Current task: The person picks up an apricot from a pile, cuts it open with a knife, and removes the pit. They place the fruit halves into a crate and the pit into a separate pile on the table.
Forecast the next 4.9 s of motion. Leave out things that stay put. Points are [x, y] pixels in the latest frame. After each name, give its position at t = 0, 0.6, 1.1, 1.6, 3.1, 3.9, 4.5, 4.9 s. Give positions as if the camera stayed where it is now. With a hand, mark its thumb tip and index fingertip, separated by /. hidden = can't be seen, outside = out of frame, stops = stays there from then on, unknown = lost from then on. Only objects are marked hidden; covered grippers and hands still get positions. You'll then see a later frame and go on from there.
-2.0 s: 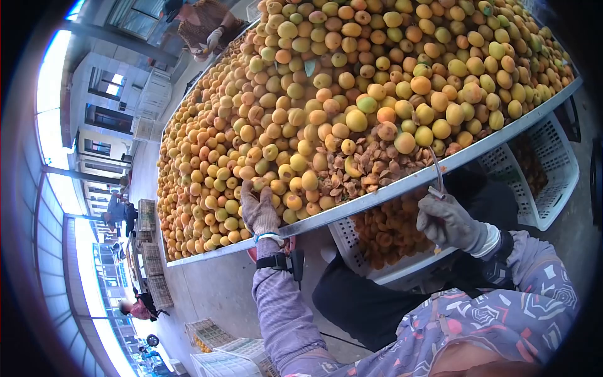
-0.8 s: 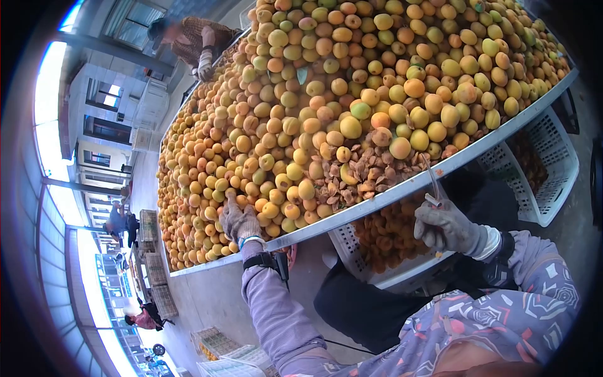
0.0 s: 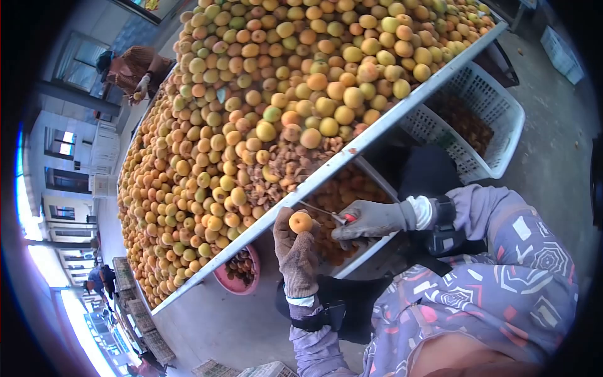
red-handled pitting knife: [337, 218] [361, 239] [363, 251] [362, 243] [358, 238] [364, 241] [363, 244] [362, 247]
yellow-orange apricot: [301, 222] [334, 233] [339, 240] [346, 237] [349, 237] [356, 237] [354, 236] [355, 228]
left hand: [307, 235]/[288, 210] [339, 244]/[323, 221] [347, 248]/[329, 226] [349, 242]/[339, 224] [346, 239]/[349, 227] [359, 238]/[366, 231] [348, 238]/[359, 231] [354, 238]/[359, 232]
right hand: [337, 235]/[347, 245] [373, 269]/[371, 267] [375, 285]/[370, 278] [362, 253]/[359, 258] [355, 255]/[366, 261] [363, 255]/[366, 260] [356, 257]/[369, 261] [362, 255]/[376, 273]

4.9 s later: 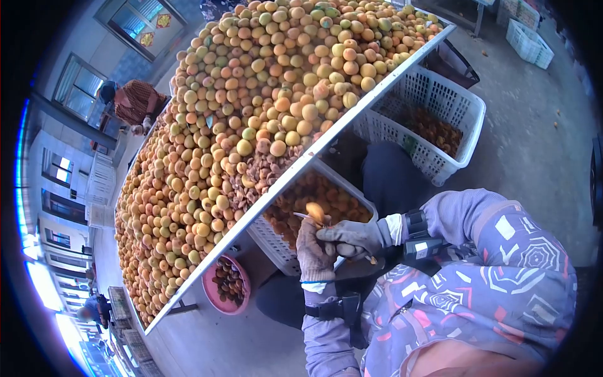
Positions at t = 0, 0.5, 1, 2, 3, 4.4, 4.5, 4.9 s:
red-handled pitting knife: [321, 226] [323, 180] [322, 175] [321, 194] [321, 164] [334, 132] [336, 129] [343, 121]
yellow-orange apricot: [316, 214] [297, 235] [309, 226] [351, 240] [335, 228] hidden hidden hidden
left hand: [315, 222]/[320, 218] [283, 237]/[298, 223] [288, 230]/[309, 210] [331, 225]/[352, 225] [332, 222]/[334, 222] [267, 183]/[255, 175] [251, 159]/[238, 152] [243, 92]/[225, 85]
right hand: [321, 233]/[338, 252] [321, 187]/[322, 205] [313, 183]/[316, 206] [310, 210]/[319, 219] [308, 170]/[310, 191] [323, 140]/[325, 155] [326, 137]/[328, 152] [336, 131]/[332, 140]

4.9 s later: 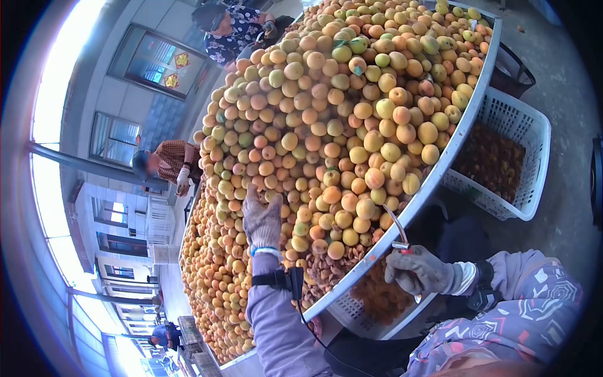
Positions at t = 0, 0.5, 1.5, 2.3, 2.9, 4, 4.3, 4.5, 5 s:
red-handled pitting knife: [403, 245] [400, 240] [396, 245] [406, 242] [405, 241] [383, 255] [374, 264] [373, 266] [356, 284]
bruised orange apricot: hidden hidden hidden [291, 190] [291, 187] [278, 352] hidden hidden hidden
yellow-orange apricot: hidden [267, 169] [268, 172] [274, 225] hidden hidden hidden hidden hidden
left hand: [280, 197]/[257, 188] [278, 180]/[254, 168] [280, 174]/[262, 169] [286, 224]/[274, 220] [298, 186]/[288, 179] [269, 349]/[272, 344] [267, 360]/[272, 357] [262, 355]/[262, 354] [239, 285]/[227, 277]
right hand: [395, 262]/[392, 274] [388, 256]/[388, 272] [385, 260]/[385, 276] [395, 256]/[393, 273] [392, 256]/[392, 272] [379, 281]/[374, 277] [369, 280]/[373, 284] [372, 286]/[371, 292] [350, 302]/[355, 311]

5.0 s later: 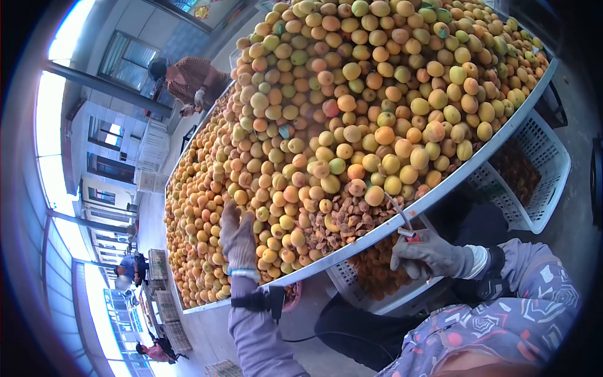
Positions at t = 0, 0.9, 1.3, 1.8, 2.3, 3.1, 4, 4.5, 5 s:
red-handled pitting knife: [409, 233] [416, 220] [413, 223] [416, 225] [415, 233] [416, 235] [410, 241] [412, 241] [402, 292]
reddish-orange apricot: hidden hidden hidden hidden hidden hidden [297, 204] [280, 231] [341, 310]
pale yellow apricot: hidden hidden [267, 168] [264, 198] [269, 220] [285, 246] [292, 256] [296, 261] [296, 261]
left hand: [248, 214]/[233, 203] [266, 161]/[255, 161] [276, 171]/[261, 166] [275, 199]/[261, 198] [279, 219]/[265, 215] [295, 249]/[275, 244] [305, 211]/[290, 197] [286, 237]/[275, 219] [348, 319]/[331, 295]
right hand: [399, 253]/[399, 266] [408, 238]/[403, 250] [407, 247]/[401, 255] [406, 244]/[404, 258] [404, 246]/[402, 260] [408, 254]/[404, 265] [403, 256]/[398, 260] [408, 260]/[401, 263] [397, 300]/[396, 306]

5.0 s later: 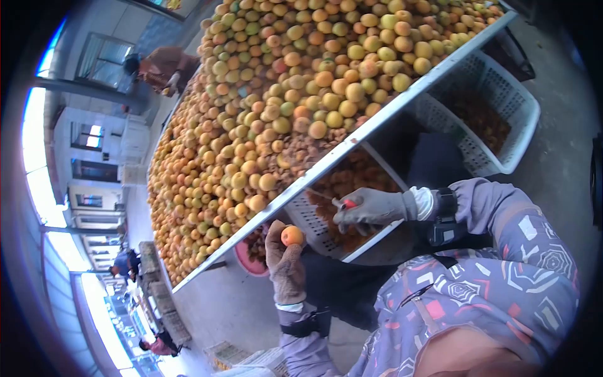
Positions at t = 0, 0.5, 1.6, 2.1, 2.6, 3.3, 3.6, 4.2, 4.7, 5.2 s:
red-handled pitting knife: [340, 204] [381, 174] [363, 172] [361, 241] [364, 251] [372, 248] [367, 244] [359, 226] stops
reddish-orange apricot: [292, 237] [362, 232] [356, 239] [332, 242] [343, 247] [348, 247] [346, 239] [345, 229] [346, 222] [349, 218]
left hand: [298, 244]/[282, 223] [367, 235]/[360, 211] [359, 245]/[348, 222] [336, 252]/[328, 226] [353, 250]/[338, 231] [338, 246]/[343, 225] [335, 239]/[342, 217] [342, 234]/[343, 214] [347, 227]/[351, 211] [343, 221]/[351, 207]
right hand: [335, 210]/[338, 221] [359, 203]/[356, 221] [352, 191]/[344, 202] [360, 264]/[373, 262] [369, 273]/[381, 273] [388, 272]/[386, 273] [367, 266]/[384, 271] [358, 242]/[365, 243] stops

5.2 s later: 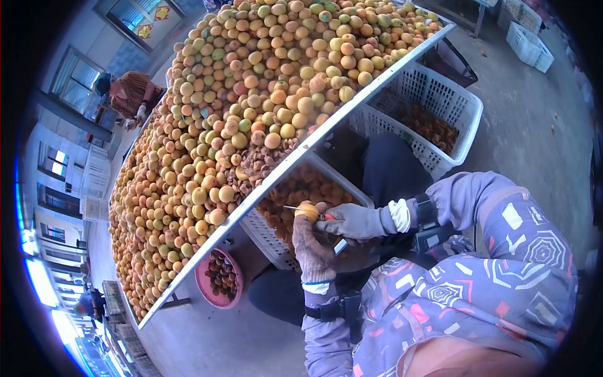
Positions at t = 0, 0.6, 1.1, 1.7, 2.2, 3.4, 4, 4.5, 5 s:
red-handled pitting knife: [321, 215] [317, 214] [314, 213] [314, 199] [315, 211] [309, 163] [307, 198] [330, 157] [325, 147]
reddish-orange apricot: [307, 212] [304, 209] [298, 209] [303, 221] [304, 227] [320, 233] [335, 235] [336, 226] [330, 219]
left hand: [302, 215]/[308, 202] [297, 209]/[309, 203] [294, 211]/[294, 202] [309, 219]/[302, 211] [293, 221]/[301, 212] [295, 228]/[322, 216] [310, 220]/[334, 216] [310, 220]/[340, 221] [330, 220]/[338, 215]
right hand: [319, 227]/[325, 234] [320, 232]/[316, 229] [313, 225]/[314, 233] [311, 209]/[316, 219] [317, 229]/[317, 227] [294, 180]/[293, 200] [303, 205]/[301, 211] [323, 165]/[314, 182] [311, 155]/[307, 175]

